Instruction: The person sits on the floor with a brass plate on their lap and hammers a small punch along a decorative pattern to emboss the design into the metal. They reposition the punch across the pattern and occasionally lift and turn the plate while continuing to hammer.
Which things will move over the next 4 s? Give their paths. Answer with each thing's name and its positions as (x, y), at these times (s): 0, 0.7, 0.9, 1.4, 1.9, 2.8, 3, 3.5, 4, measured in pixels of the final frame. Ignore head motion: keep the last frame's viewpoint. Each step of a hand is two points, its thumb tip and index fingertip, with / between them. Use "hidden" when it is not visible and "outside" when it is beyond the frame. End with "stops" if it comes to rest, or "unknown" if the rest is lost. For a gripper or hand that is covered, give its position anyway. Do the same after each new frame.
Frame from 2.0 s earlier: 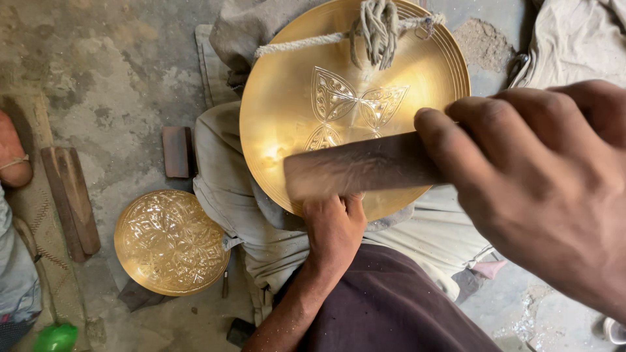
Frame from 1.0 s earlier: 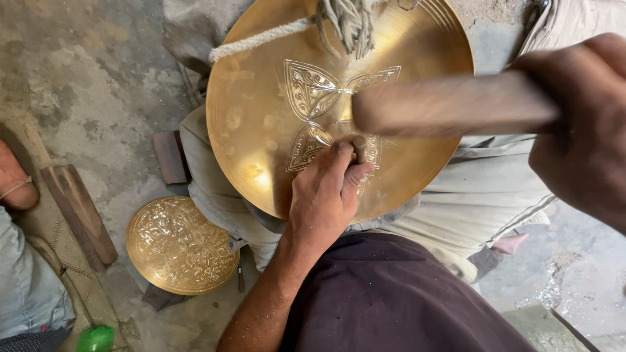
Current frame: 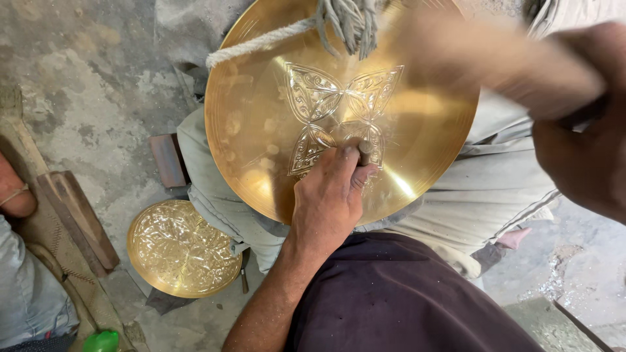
wooden mallet stick: (509, 66) (479, 103) (489, 94) (536, 53) (522, 54) (479, 92) (426, 117) (381, 152) (387, 151)
small metal punch: (365, 151) (366, 153) (367, 154) (367, 154) (363, 153) (326, 169) (330, 167) hidden hidden
left hand: (374, 167)/(362, 148) (375, 168)/(365, 149) (375, 169)/(366, 148) (374, 167)/(366, 149) (372, 167)/(361, 149) (352, 164)/(338, 164) (354, 168)/(341, 166) (361, 173)/(346, 182) (354, 174)/(340, 167)
right hand: (562, 114)/(523, 71) (555, 118)/(518, 77) (547, 120)/(515, 83) (558, 119)/(523, 80) (540, 112)/(527, 67) (564, 108)/(543, 61) (527, 99)/(497, 51) (489, 124)/(418, 93) (486, 106)/(429, 76)

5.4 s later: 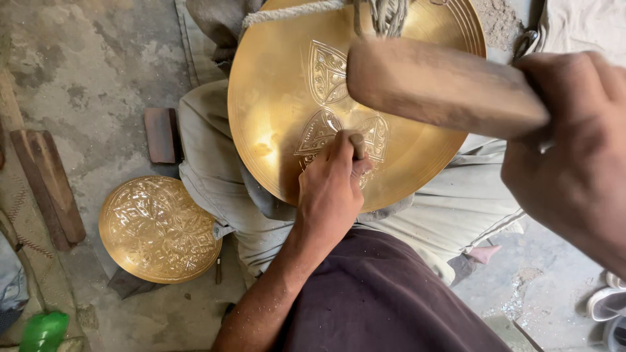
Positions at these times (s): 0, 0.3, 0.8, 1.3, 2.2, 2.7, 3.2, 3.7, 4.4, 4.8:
wooden mallet stick: (450, 88) (492, 82) (436, 116) (526, 117) (424, 144) (505, 126) (489, 144) (463, 154) (448, 166) (472, 142)
small metal punch: (358, 146) (346, 149) (362, 150) (344, 139) (361, 141) (370, 141) (379, 151) (376, 153) (374, 160) (349, 141)
left hand: (364, 163)/(357, 148) (369, 157)/(355, 150) (373, 158)/(362, 153) (365, 157)/(348, 139) (360, 162)/(340, 150) (378, 163)/(373, 135) (383, 172)/(383, 142) (380, 174)/(380, 143) (380, 174)/(372, 157) (368, 154)/(353, 139)
right hand: (528, 132)/(502, 88) (560, 122)/(561, 81) (537, 143)/(503, 100) (548, 152)/(541, 110) (518, 155)/(486, 120) (542, 165)/(550, 122) (507, 190)/(512, 150) (511, 176)/(518, 141) (512, 200)/(515, 162) (534, 165)/(539, 122)

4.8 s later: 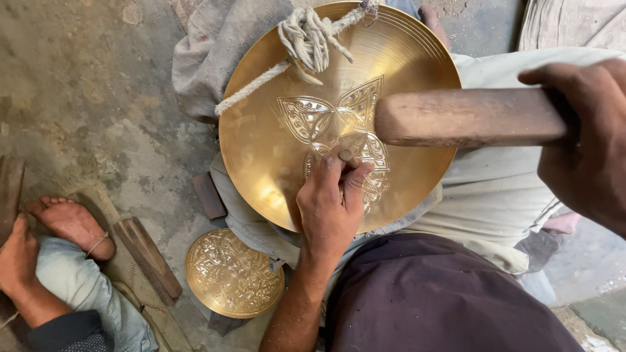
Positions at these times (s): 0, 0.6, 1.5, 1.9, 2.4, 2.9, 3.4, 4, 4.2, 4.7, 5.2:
wooden mallet stick: (476, 117) (426, 96) (492, 181) (502, 221) (504, 203) (528, 144) (481, 103) (449, 133) (484, 117) (484, 163) (583, 134)
small metal punch: (348, 158) (348, 160) (409, 172) (428, 194) (422, 180) (324, 157) (359, 150) (373, 150) (379, 150) (401, 163) (387, 153)
left hand: (370, 165)/(351, 155) (369, 167)/(356, 163) (397, 192)/(402, 166) (417, 189)/(439, 195) (405, 176)/(431, 169) (349, 165)/(332, 156) (371, 163)/(357, 138) (378, 166)/(367, 149) (384, 170)/(381, 142) (383, 174)/(402, 147) (382, 169)/(384, 142)
right hand: (562, 119)/(541, 75) (519, 120)/(474, 88) (533, 213)/(548, 194) (506, 238)/(535, 225) (508, 218)/(532, 200) (549, 174)/(531, 142) (551, 123)/(521, 85) (560, 135)/(523, 94) (549, 148)/(525, 114) (532, 184)/(528, 159) (551, 155)/(546, 127)

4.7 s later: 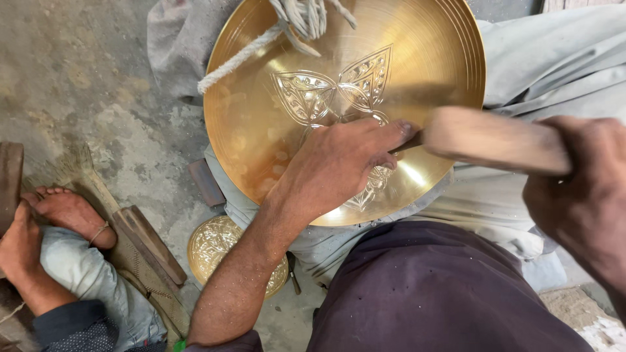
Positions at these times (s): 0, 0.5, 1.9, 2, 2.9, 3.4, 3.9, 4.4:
wooden mallet stick: (499, 141) (615, 105) (598, 142) (527, 126) (559, 23) (520, 20) (539, 60) (554, 188)
small metal punch: (408, 143) (392, 131) (408, 135) (411, 136) (340, 132) (344, 127) (378, 129) (430, 168)
left hand: (388, 154)/(409, 125) (387, 149)/(390, 119) (394, 158)/(410, 121) (398, 160)/(407, 123) (362, 140)/(343, 124) (367, 141)/(345, 123) (376, 149)/(375, 120) (404, 155)/(420, 159)
right hand: (551, 162)/(549, 135) (576, 131)/(573, 98) (567, 146)/(566, 118) (567, 152)/(569, 124) (553, 79)/(516, 35) (555, 74)/(507, 18) (570, 124)/(546, 84) (516, 203)/(553, 187)

